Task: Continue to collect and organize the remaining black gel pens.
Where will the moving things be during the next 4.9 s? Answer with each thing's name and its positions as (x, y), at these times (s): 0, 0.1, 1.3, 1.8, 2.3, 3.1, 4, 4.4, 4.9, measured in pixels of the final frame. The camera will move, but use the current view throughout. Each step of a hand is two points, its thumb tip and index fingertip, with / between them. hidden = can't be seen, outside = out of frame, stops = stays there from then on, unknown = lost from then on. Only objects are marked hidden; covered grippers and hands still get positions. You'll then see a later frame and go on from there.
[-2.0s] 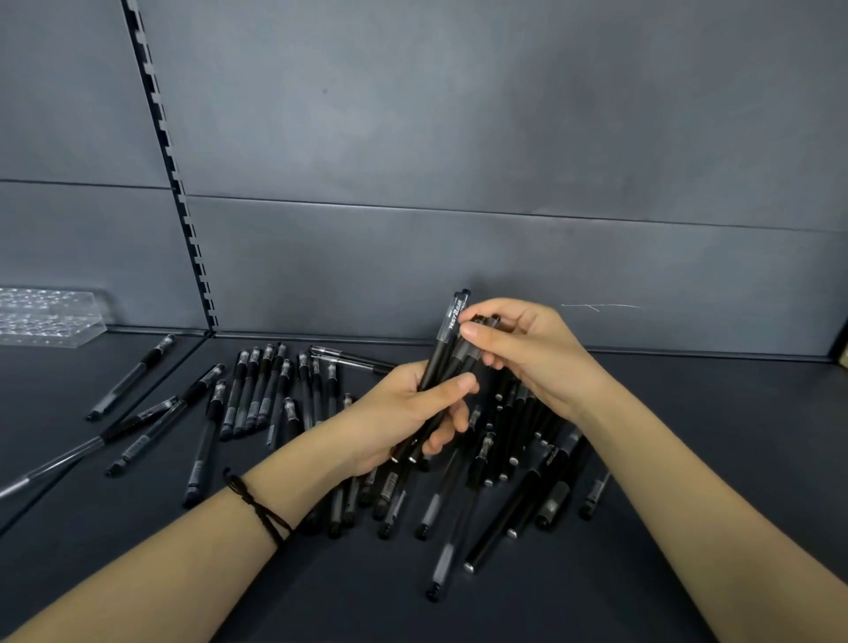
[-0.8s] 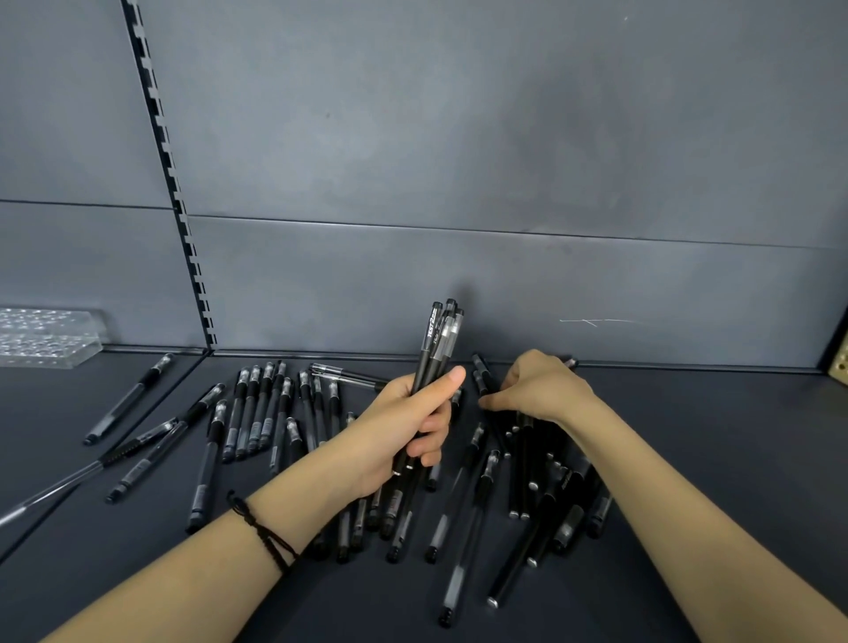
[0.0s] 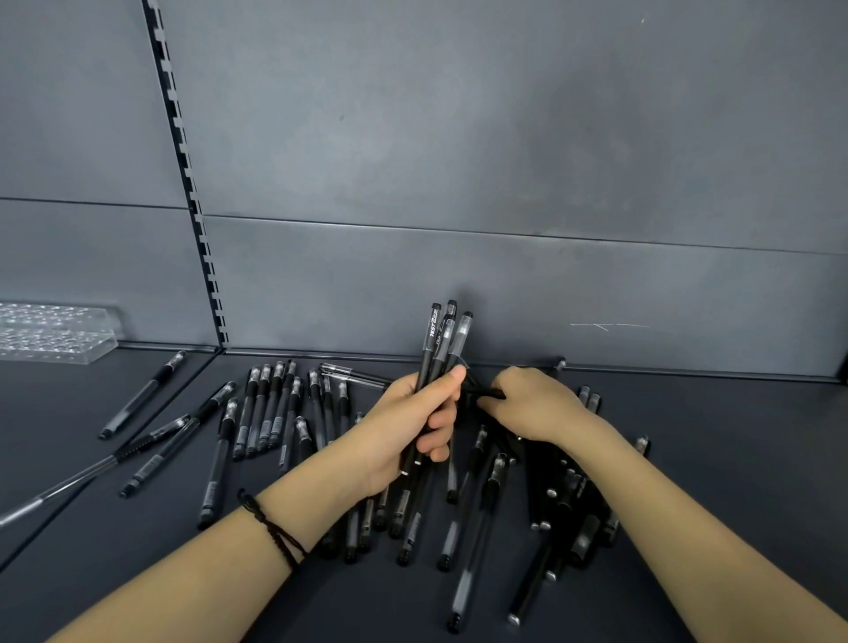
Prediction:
bundle of black gel pens: (432, 384) (430, 385) (348, 347) (351, 349) (292, 331) (353, 362) (393, 386) stops
black gel pen: hidden hidden (485, 414) (397, 322) hidden hidden hidden hidden hidden
black gel pen: (368, 378) (368, 378) (368, 378) (368, 378) (378, 387) (366, 342) hidden hidden hidden
left hand: (466, 367)/(457, 398) (462, 367)/(457, 395) (365, 312)/(368, 323) (384, 323)/(410, 333) (310, 292)/(319, 318) (370, 327)/(392, 331) (430, 350)/(442, 349) (434, 356)/(443, 355) (435, 356)/(441, 356)
right hand: (476, 396)/(501, 411) (474, 394)/(495, 408) (462, 401)/(488, 413) (394, 317)/(395, 319) (393, 391)/(399, 385) (399, 351)/(397, 354) (570, 380)/(614, 402) (559, 374)/(602, 403) (517, 403)/(553, 373)

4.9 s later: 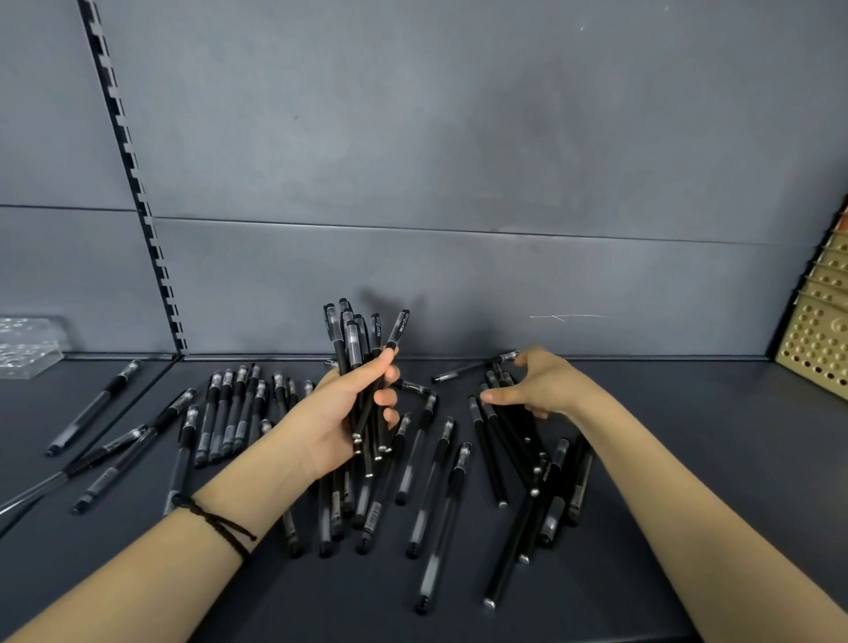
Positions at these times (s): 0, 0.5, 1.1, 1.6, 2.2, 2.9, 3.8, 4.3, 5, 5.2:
bundle of black gel pens: (363, 384) (366, 384) (360, 388) (429, 392) (428, 407) (409, 389) (396, 398) (408, 406) stops
small bunch of black gel pens: (519, 424) (538, 413) (539, 380) (498, 355) (473, 361) hidden hidden hidden hidden hidden
pair of black gel pens: (501, 445) (501, 445) (501, 445) (501, 445) (501, 445) (501, 445) (535, 426) (459, 378) hidden hidden
left hand: (398, 351)/(404, 351) (403, 354)/(409, 354) (398, 354)/(403, 353) (464, 358)/(482, 368) (468, 378)/(480, 391) (457, 366)/(452, 376) (440, 367)/(438, 376) (456, 375)/(480, 389) (449, 396)/(452, 378) (455, 398)/(454, 383)
right hand: (480, 394)/(515, 364) (483, 391)/(504, 379) (490, 348)/(493, 354) (492, 302)/(479, 295) (461, 316)/(465, 311) (457, 323)/(441, 316) (491, 396)/(499, 395) (462, 329)/(463, 333) (554, 444)/(535, 422) (564, 486)/(531, 436)

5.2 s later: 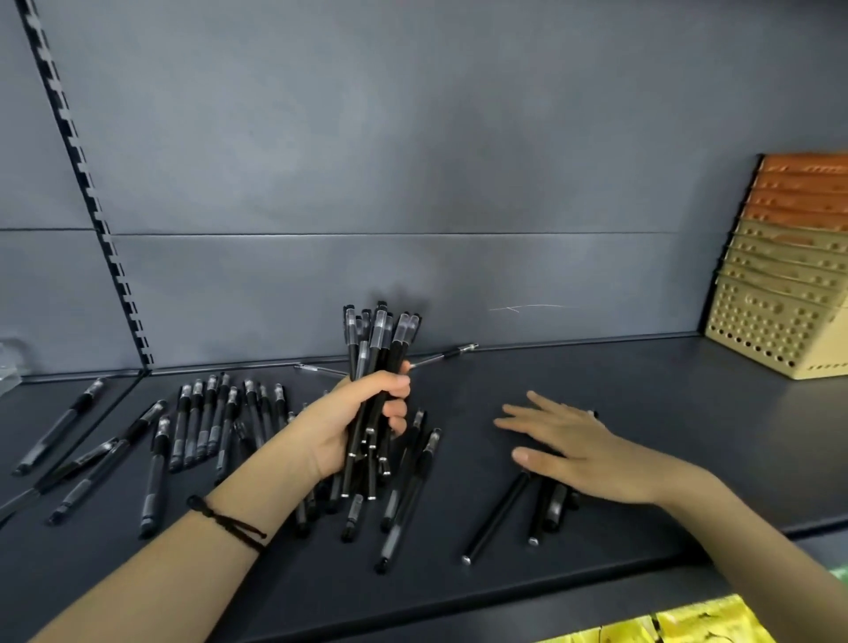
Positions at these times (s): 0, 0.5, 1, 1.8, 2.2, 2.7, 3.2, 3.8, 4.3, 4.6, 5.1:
bundle of black gel pens: (372, 395) (375, 396) (372, 395) (372, 391) (371, 397) (374, 396) (390, 397) (377, 389) (337, 370) (357, 382) (366, 378)
pair of black gel pens: (521, 508) (460, 434) (461, 432) (457, 431) (485, 427) (464, 387) (424, 374) hidden hidden hidden hidden
black gel pen: (562, 497) (493, 431) (496, 416) (504, 405) (504, 405) (504, 405) (504, 405) (517, 411) (450, 335) (404, 314) (390, 351)
left hand: (418, 385)/(417, 372) (417, 384)/(421, 373) (413, 380)/(413, 369) (413, 378)/(415, 366) (417, 382)/(417, 372) (414, 381)/(410, 391) (436, 387)/(445, 390) (420, 376)/(421, 379) (378, 346)/(376, 347) (392, 353)/(392, 352) (401, 357)/(407, 365)
right hand: (520, 456)/(491, 417) (450, 393)/(441, 386) (481, 381)/(484, 373) (435, 397)/(456, 375) (441, 405)/(455, 383) (443, 344)/(435, 332) (427, 323)/(417, 314) (490, 394)/(482, 368) (492, 321)/(498, 319) (443, 345)/(460, 331) (403, 388)/(400, 380)

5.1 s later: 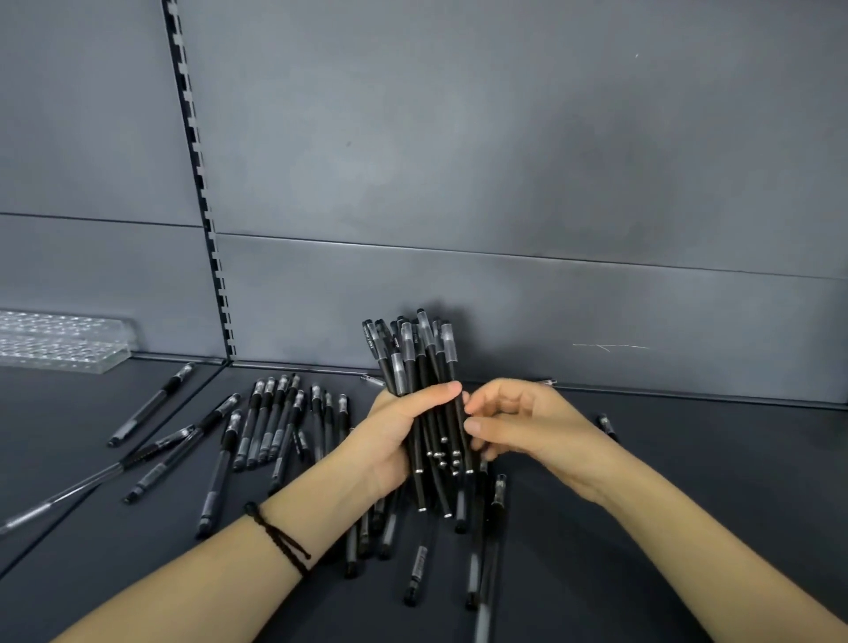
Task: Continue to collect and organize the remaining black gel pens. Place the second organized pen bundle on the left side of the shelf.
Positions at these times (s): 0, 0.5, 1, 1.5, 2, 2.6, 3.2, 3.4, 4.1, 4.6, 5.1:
bundle of black gel pens: (424, 408) (500, 409) (550, 363) (541, 382) (547, 380) (559, 367) (327, 355) (139, 406) outside outside outside
left hand: (464, 392)/(470, 399) (536, 435)/(549, 404) (578, 391)/(579, 358) (569, 428)/(556, 412) (567, 419)/(564, 394) (573, 411)/(571, 379) (360, 395)/(367, 360) (140, 466)/(195, 414) outside outside outside
right hand: (463, 426)/(460, 415) (489, 322)/(499, 259) (547, 302)/(555, 259) (527, 330)/(558, 259) (530, 336)/(528, 293) (555, 310)/(552, 280) (328, 255)/(325, 264) (163, 285)/(145, 297) outside outside outside

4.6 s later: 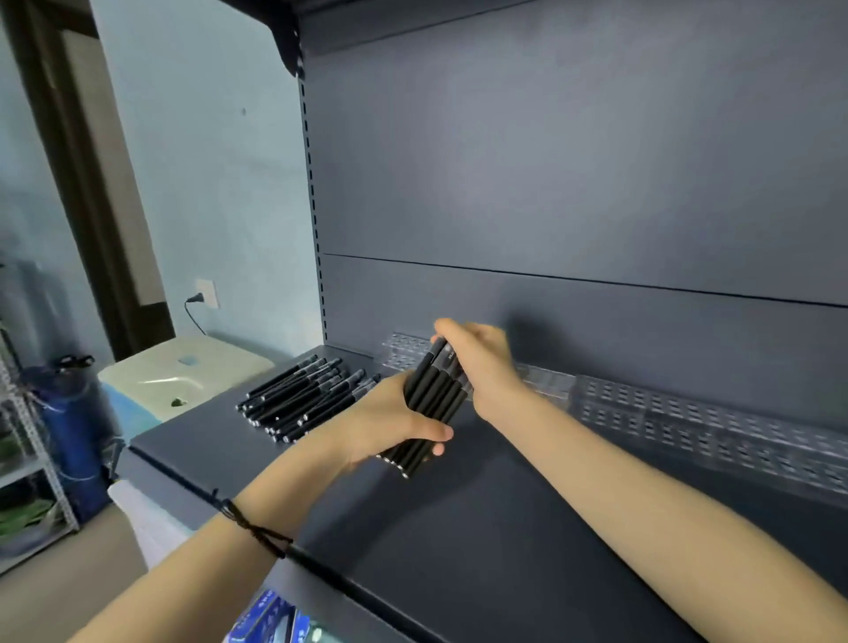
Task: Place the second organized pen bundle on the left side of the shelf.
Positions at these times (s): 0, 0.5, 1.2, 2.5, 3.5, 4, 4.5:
bundle of black gel pens: (429, 407) (348, 385) (331, 406) (330, 406) hidden hidden hidden
left hand: (449, 439)/(444, 407) (362, 392)/(361, 365) (325, 364)/(333, 344) (343, 358)/(356, 360) outside outside outside
right hand: (436, 335)/(433, 349) (360, 332)/(351, 338) (353, 331)/(347, 351) (405, 395)/(418, 385) outside outside unknown

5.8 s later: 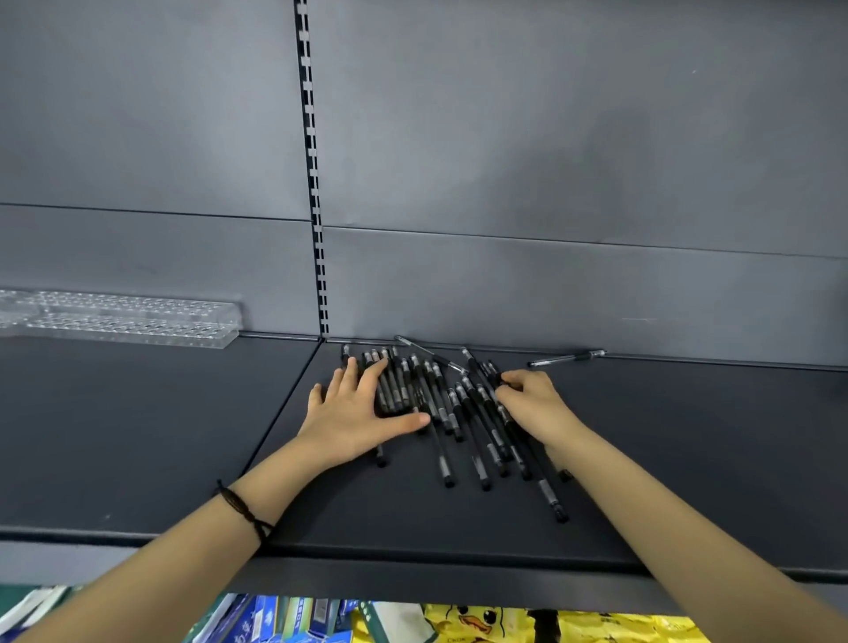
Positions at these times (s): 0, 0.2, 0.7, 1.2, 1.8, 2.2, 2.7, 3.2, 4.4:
clear-barrel gel pen: (567, 358) (567, 358) (567, 359) (553, 392) (477, 384) hidden hidden hidden hidden
clear-barrel gel pen: (432, 354) (432, 354) (432, 354) (432, 354) (432, 354) (409, 353) (420, 300) (436, 359) hidden
left hand: (429, 416)/(386, 356) (431, 420)/(392, 353) (421, 393)/(393, 346) (412, 375)/(391, 348) (427, 374)/(399, 339) (388, 351)/(374, 335) (382, 351)/(371, 336) (388, 356)/(376, 335) (454, 400)/(448, 379)
right hand: (500, 387)/(501, 372) (475, 387)/(480, 369) (539, 354)/(542, 331) (538, 359)/(533, 383) (451, 344)/(456, 350) (400, 345)/(423, 348) (431, 295)/(434, 276) (439, 382)/(444, 352) (467, 387)/(479, 386)

